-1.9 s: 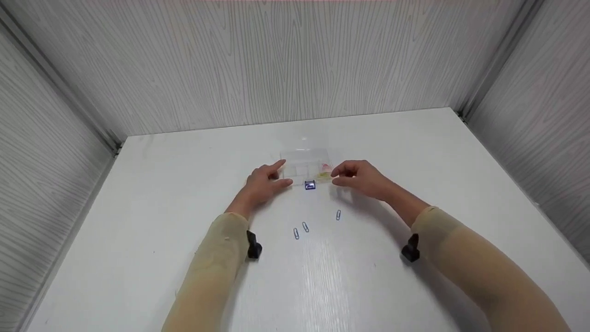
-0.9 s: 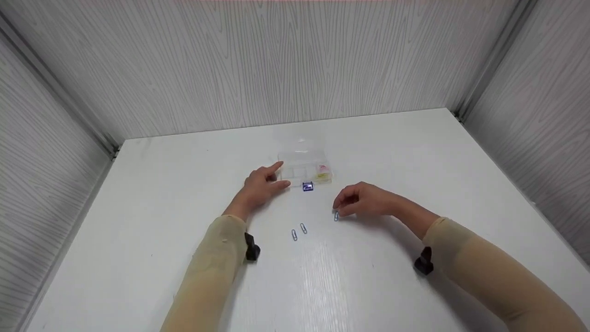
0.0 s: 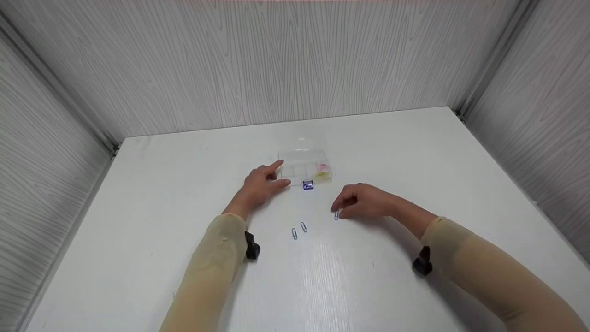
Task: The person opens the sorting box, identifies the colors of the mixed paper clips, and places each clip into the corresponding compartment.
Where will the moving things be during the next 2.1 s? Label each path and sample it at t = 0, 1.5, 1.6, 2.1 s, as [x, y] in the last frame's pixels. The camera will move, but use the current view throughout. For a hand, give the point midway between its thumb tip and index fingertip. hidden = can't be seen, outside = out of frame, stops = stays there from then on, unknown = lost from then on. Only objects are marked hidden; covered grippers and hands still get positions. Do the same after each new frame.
blue paper clip: [336, 215] [335, 216] [335, 216] [331, 190]
right hand: [332, 210] [334, 209] [334, 208] [329, 184]

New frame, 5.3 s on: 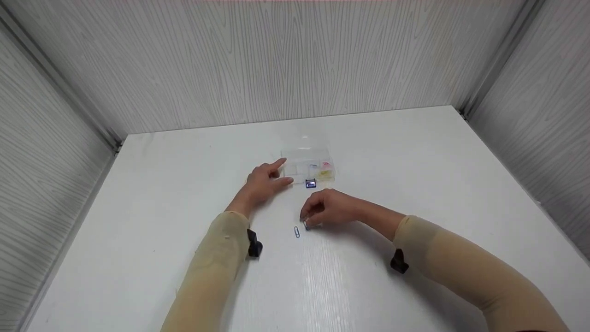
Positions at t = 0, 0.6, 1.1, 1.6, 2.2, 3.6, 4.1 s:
blue paper clip: [305, 225] [306, 225] [306, 225] [307, 225] [304, 227] [313, 160] [315, 155]
right hand: [300, 218] [300, 220] [300, 220] [301, 221] [303, 220] [313, 156] [315, 151]

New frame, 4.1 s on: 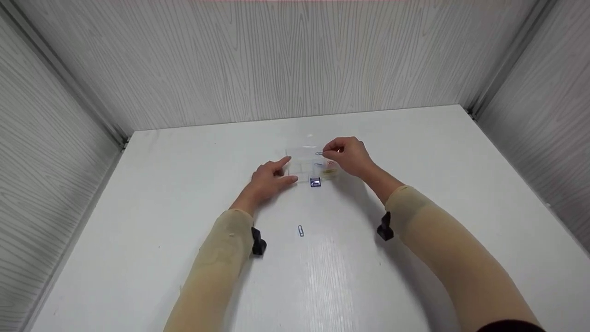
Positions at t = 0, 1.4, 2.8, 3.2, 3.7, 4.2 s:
right hand: [320, 149] [302, 173] [295, 223] stops

